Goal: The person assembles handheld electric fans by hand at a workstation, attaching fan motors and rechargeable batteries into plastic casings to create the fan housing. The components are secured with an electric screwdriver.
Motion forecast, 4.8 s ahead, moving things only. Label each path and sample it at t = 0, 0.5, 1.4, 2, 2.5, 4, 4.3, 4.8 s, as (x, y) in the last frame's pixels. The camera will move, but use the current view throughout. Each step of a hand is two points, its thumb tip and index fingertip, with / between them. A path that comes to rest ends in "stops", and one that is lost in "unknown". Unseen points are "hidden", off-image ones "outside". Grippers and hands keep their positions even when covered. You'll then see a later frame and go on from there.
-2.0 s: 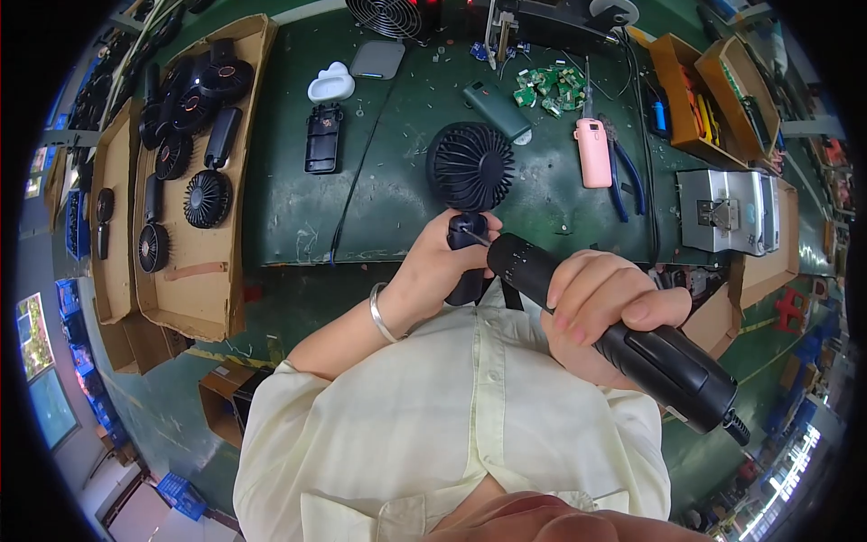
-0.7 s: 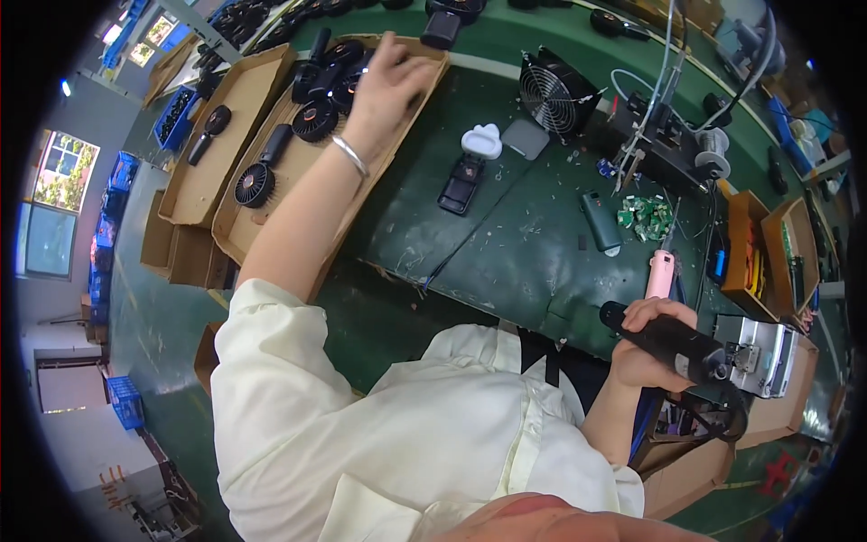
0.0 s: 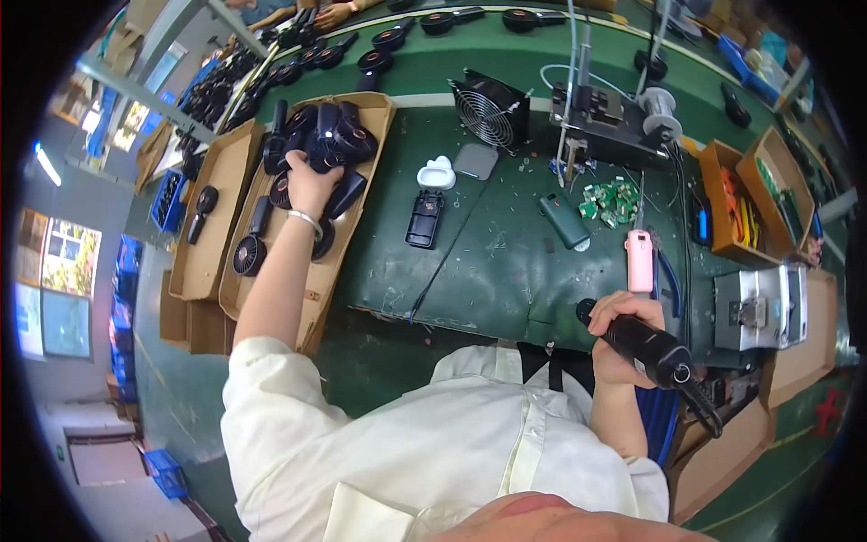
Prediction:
black electric screwdriver: (634, 339) (628, 348) (641, 311) (638, 391) (633, 408) (740, 291) (693, 275) (689, 284)
dark handheld fan: (325, 146) (314, 165) (508, 242) (555, 292) (557, 296) (527, 272) (509, 281) (503, 285)
dark fan handle cover: hidden (350, 190) (512, 300) hidden hidden hidden (556, 328) hidden
left hand: (341, 170)/(303, 157) (284, 154)/(272, 147) (518, 293)/(522, 267) (541, 339)/(565, 318) (548, 343)/(566, 323) (514, 283)/(545, 287) (526, 293)/(535, 268) (516, 293)/(526, 287)
right hand: (645, 346)/(622, 306) (607, 325)/(612, 313) (671, 344)/(625, 266) (679, 442)/(657, 359) (666, 452)/(644, 392) (755, 307)/(755, 281) (699, 289)/(673, 292) (518, 323)/(538, 307)

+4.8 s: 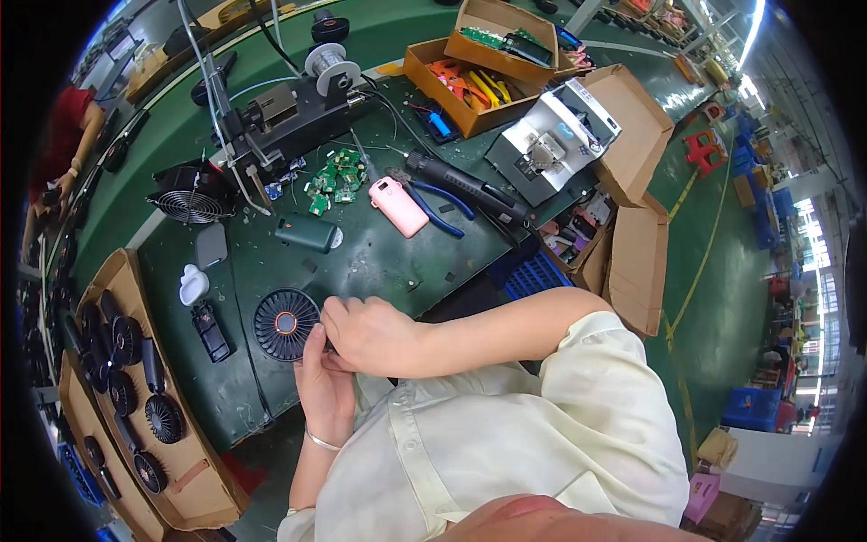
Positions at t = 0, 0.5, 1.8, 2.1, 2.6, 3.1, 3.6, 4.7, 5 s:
dark handheld fan: (303, 331) (311, 331) (306, 313) (256, 329) (261, 346) (262, 325) (290, 313) (287, 321) (280, 321)
left hand: (315, 329)/(320, 317) (331, 335)/(330, 321) (318, 333)/(338, 315) (283, 330)/(287, 308) (292, 341)/(278, 313) (284, 331)/(291, 308) (289, 340)/(319, 326) (303, 341)/(324, 318) (281, 337)/(310, 312)
right hand: (341, 349)/(343, 323) (348, 357)/(352, 328) (322, 289)/(325, 246) (344, 351)/(339, 335) (337, 344)/(332, 330) (345, 325)/(334, 318) (328, 336)/(314, 329) (329, 348)/(310, 313) (367, 259)/(347, 234)

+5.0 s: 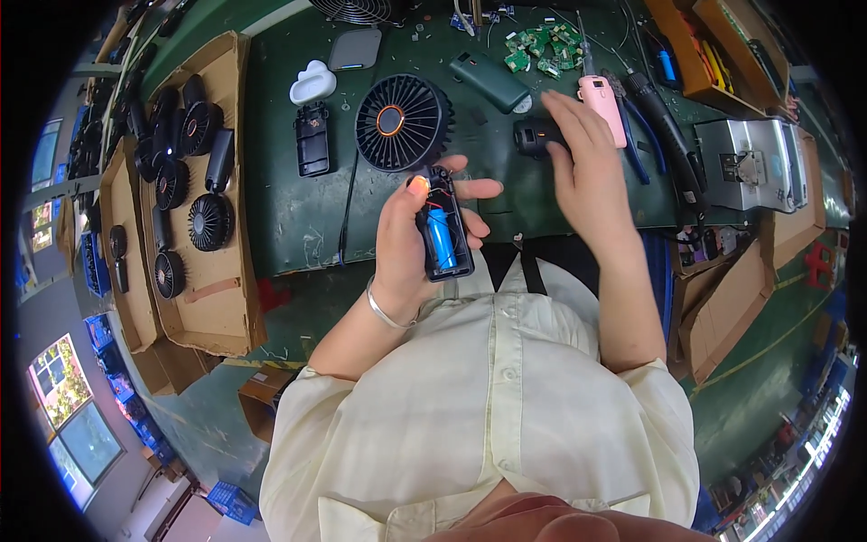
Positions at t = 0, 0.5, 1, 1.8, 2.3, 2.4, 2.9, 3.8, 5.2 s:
black electric screwdriver: (668, 133) (668, 133) (668, 133) (668, 133) (738, 192) (727, 224) (689, 284) (661, 359) (675, 302)
dark handheld fan: (420, 160) (353, 150) (365, 159) (423, 159) (400, 173) (415, 172) (460, 173) (521, 191) (518, 193)
dark fan handle cover: (547, 137) (488, 175) (463, 211) (469, 235) (443, 242) hidden hidden hidden hidden
left hand: (414, 178)/(458, 167) (414, 164)/(428, 139) (456, 177)/(442, 141) (477, 210)/(483, 162) (467, 223)/(469, 171) (463, 227)/(480, 181) (505, 213)/(513, 195) (533, 245)/(540, 226) (531, 242)/(543, 231)
right hand: (555, 147)/(550, 108) (494, 202)/(510, 155) (462, 222)/(472, 171) (721, 202)/(688, 180) (809, 288)/(791, 216) (823, 302)/(794, 207) (734, 347)/(673, 241) (660, 398)/(656, 364) (734, 330)/(704, 285)

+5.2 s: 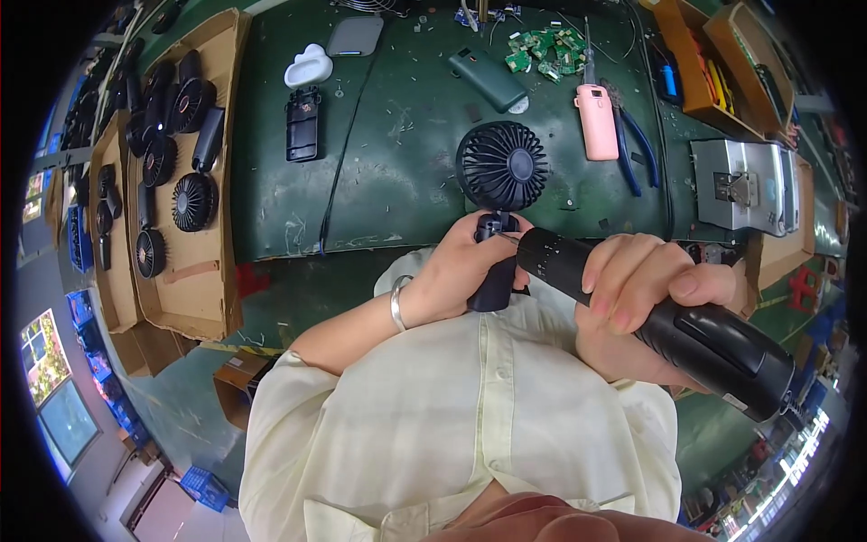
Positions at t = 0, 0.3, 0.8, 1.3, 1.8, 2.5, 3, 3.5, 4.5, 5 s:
black electric screwdriver: (653, 314) (645, 311) (639, 330) (636, 214) (638, 226) (641, 246) (631, 239) (622, 234) (646, 235) (640, 197)
dark handheld fan: (499, 194) (495, 197) (506, 208) (133, 213) hidden hidden hidden hidden hidden hidden
dark handheld fan: (142, 126) (142, 126) (142, 126) (142, 126) (150, 133) (100, 185) (367, 135) (407, 128) (497, 186) (498, 166)
handheld fan with exposed blue battery: hidden hidden hidden hidden hidden outside outside outside outside (262, 37)
dark fan handle cover: hidden hidden hidden hidden hidden (136, 193) (380, 187) (422, 208) (420, 205) (441, 203)
left hand: (512, 243)/(524, 232) (514, 246)/(526, 235) (524, 262)/(535, 252) (321, 159)/(311, 133) (162, 126)/(144, 135) (99, 170)/(81, 189) (395, 176)/(381, 145) (427, 191)/(427, 149) outside (269, 63)/(239, 41)
right hand: (713, 344)/(685, 297) (722, 400)/(678, 284) (680, 367)/(663, 330) (720, 276)/(633, 172) (708, 285)/(628, 182) (691, 310)/(621, 203) (695, 302)/(614, 195) (662, 273)/(576, 164) (531, 238)/(580, 147) (533, 211)/(575, 128)

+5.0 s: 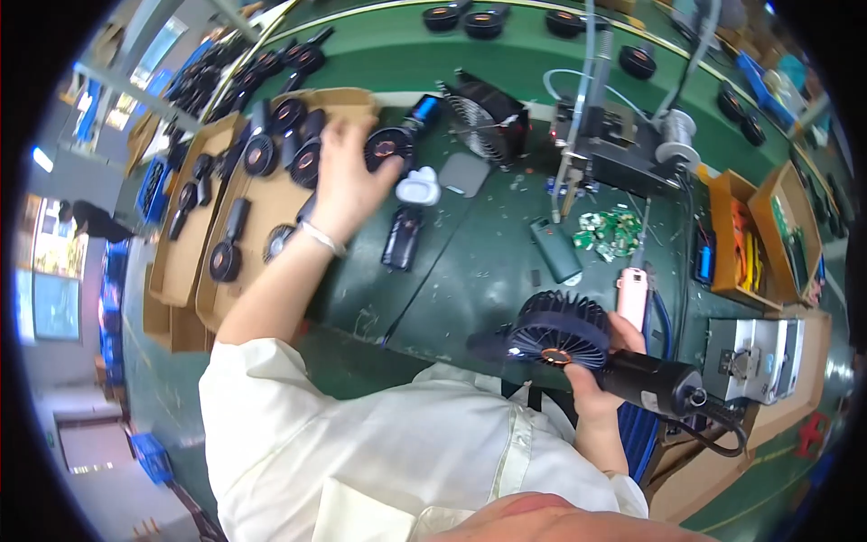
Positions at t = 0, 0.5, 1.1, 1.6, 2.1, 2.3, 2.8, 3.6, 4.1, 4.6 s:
black electric screwdriver: (639, 379) (624, 373) (593, 486) (583, 465) (599, 467) (600, 465) (598, 465) (687, 336) stops
dark handheld fan: (546, 333) (495, 304) (514, 345) (525, 350) (504, 343) (505, 343) (508, 344) (498, 340) (497, 328) (494, 334)
dark fan handle cover: (496, 346) (487, 349) hidden hidden hidden hidden hidden (537, 366) hidden hidden
left hand: (396, 164)/(378, 131) (514, 357)/(510, 322) (530, 375)/(538, 368) (541, 386)/(543, 375) (531, 379)/(540, 370) (530, 384)/(540, 372) (531, 384)/(542, 365) (523, 339)/(544, 318) (499, 334)/(506, 319) (501, 345)/(508, 326)
right hand: (560, 371)/(612, 314) (573, 387)/(594, 311) (562, 473)/(603, 433) (537, 444)/(595, 446) (612, 511)/(637, 453) (619, 508)/(644, 439) (564, 460)/(625, 444) (597, 344)/(609, 324) (496, 360)/(521, 341) (497, 372)/(526, 338)

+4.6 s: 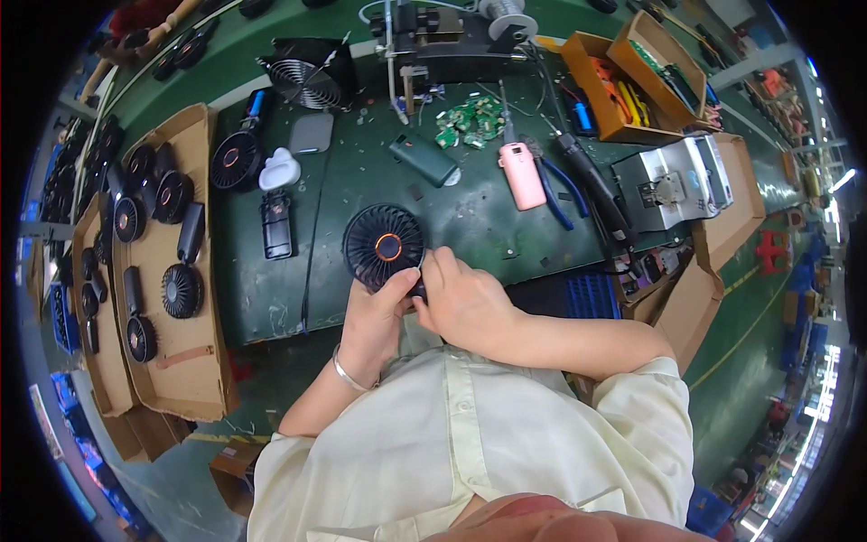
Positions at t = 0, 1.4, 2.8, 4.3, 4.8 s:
black electric screwdriver: (595, 186) (595, 186) (622, 183) (565, 316) (551, 324)
dark handheld fan: (393, 257) (328, 215) (384, 219) (406, 242) (416, 243)
dark fan handle cover: hidden (443, 219) (421, 271) hidden hidden
left hand: (411, 272)/(410, 252) (353, 231)/(363, 206) (408, 257)/(406, 216) (443, 283)/(451, 262) (450, 281)/(457, 268)
right hand: (424, 302)/(433, 255) (459, 252)/(459, 211) (677, 231)/(657, 209) (527, 315)/(552, 291) (548, 339)/(526, 314)

